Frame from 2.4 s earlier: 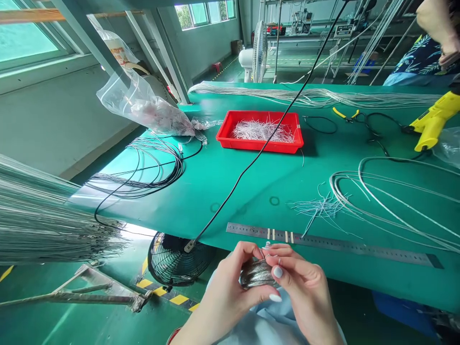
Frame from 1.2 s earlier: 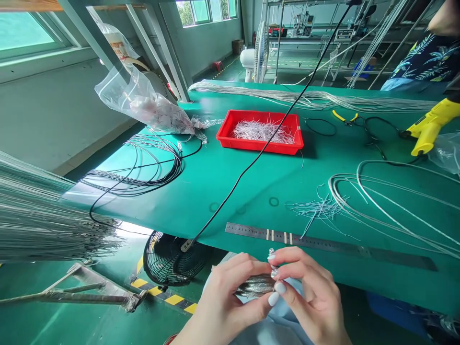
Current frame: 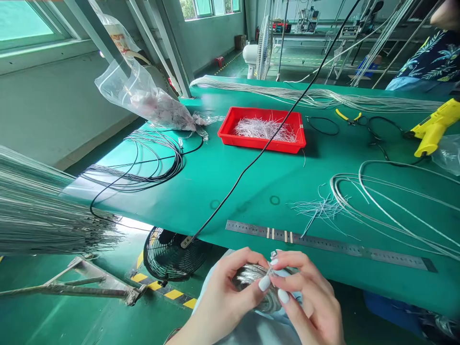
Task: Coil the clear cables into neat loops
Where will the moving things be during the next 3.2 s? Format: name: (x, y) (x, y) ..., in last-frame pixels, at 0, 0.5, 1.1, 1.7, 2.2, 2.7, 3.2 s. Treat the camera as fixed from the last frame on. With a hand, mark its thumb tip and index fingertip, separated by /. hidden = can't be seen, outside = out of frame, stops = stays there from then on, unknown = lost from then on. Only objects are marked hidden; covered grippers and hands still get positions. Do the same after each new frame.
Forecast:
coiled clear cable: (260, 287) (261, 294) (262, 304) (275, 318) (261, 275) (269, 291) (265, 274)
white twist tie: (270, 272) (271, 279) (276, 314) hidden hidden hidden hidden
left hand: (270, 278)/(269, 276) (274, 286)/(273, 284) (276, 328)/(278, 302) (278, 330)/(289, 321) (275, 305)/(282, 291) (276, 311)/(280, 299) (273, 296)/(279, 281)
right hand: (285, 287)/(273, 291) (292, 278)/(273, 280) (299, 309)/(280, 308) (300, 311)/(302, 335) (285, 291)/(288, 309) (289, 299)/(289, 310) (284, 283)/(277, 292)

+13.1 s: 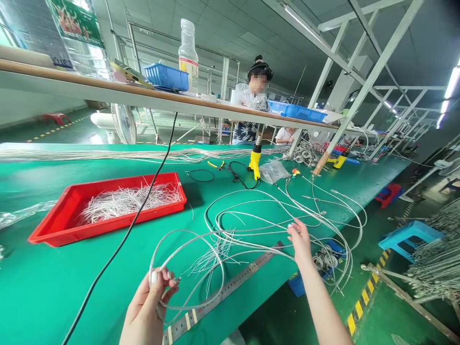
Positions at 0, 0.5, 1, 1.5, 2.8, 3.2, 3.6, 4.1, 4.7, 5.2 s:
long clear cable: (208, 254) (205, 240) (233, 226) (207, 220) (117, 264) outside outside outside outside outside
left hand: (165, 271)/(167, 276) (157, 266)/(162, 272) (176, 227)/(173, 225) (182, 264)/(193, 241) outside outside outside outside outside outside
right hand: (288, 222)/(291, 217) (285, 212)/(282, 209) (291, 242)/(283, 241) (255, 259)/(246, 260) (239, 297)/(239, 280) unknown

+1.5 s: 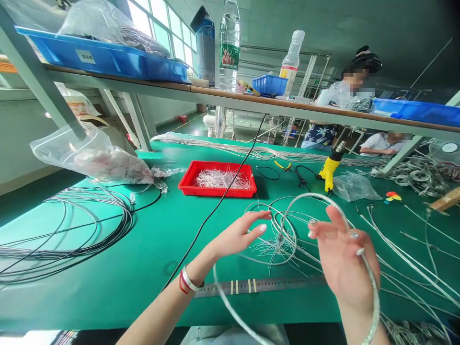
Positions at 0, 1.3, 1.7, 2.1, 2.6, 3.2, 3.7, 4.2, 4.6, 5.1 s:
long clear cable: (302, 197) (229, 207) (245, 281) (260, 290) (245, 279) (244, 276) (255, 285) (235, 269) (214, 257) (237, 270)
left hand: (267, 225)/(273, 213) (173, 234)/(176, 237) (235, 272)/(246, 285) (244, 275)/(256, 301) (230, 267)/(243, 265) (236, 269)/(247, 276) (251, 291)/(256, 311) (214, 257)/(219, 273) (186, 256)/(185, 255) (226, 267)/(239, 282)
right hand: (353, 246)/(340, 244) (305, 278)/(303, 266) unknown

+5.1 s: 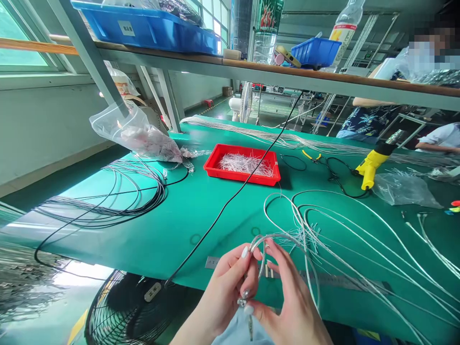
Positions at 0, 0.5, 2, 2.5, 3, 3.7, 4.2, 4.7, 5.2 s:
long clear cable: (260, 251) (264, 258) (210, 219) (177, 211) (224, 228) (208, 216) (271, 258) (283, 264) (281, 272)
left hand: (249, 246)/(263, 262) (261, 256)/(269, 276) (181, 227)/(172, 234) (129, 226)/(118, 231) (201, 237)/(210, 252) (174, 238)/(181, 243) (258, 248)/(269, 260) (276, 259)/(284, 282) (270, 264)/(271, 275)
right hand: (251, 296)/(270, 244) (259, 292)/(268, 245) (354, 302)/(354, 268) unknown

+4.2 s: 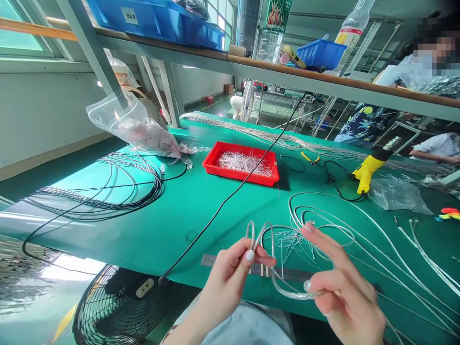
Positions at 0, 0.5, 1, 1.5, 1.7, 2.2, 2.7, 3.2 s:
long clear cable: (270, 257) (281, 263) (279, 272) (267, 254) (274, 268) (271, 279) stops
left hand: (256, 247)/(267, 259) (274, 258)/(281, 281) (267, 263)/(269, 274) (256, 242)/(260, 262) (271, 255)/(269, 280) (275, 254)/(289, 290) (276, 258)/(294, 281) (273, 273)/(279, 295)
right hand: (322, 298)/(311, 297) (297, 236)/(289, 240) (287, 234)/(282, 244) (269, 296)/(280, 249) (275, 291)/(277, 246) (283, 298)/(270, 260) (272, 300)/(272, 260) (262, 308)/(268, 254)

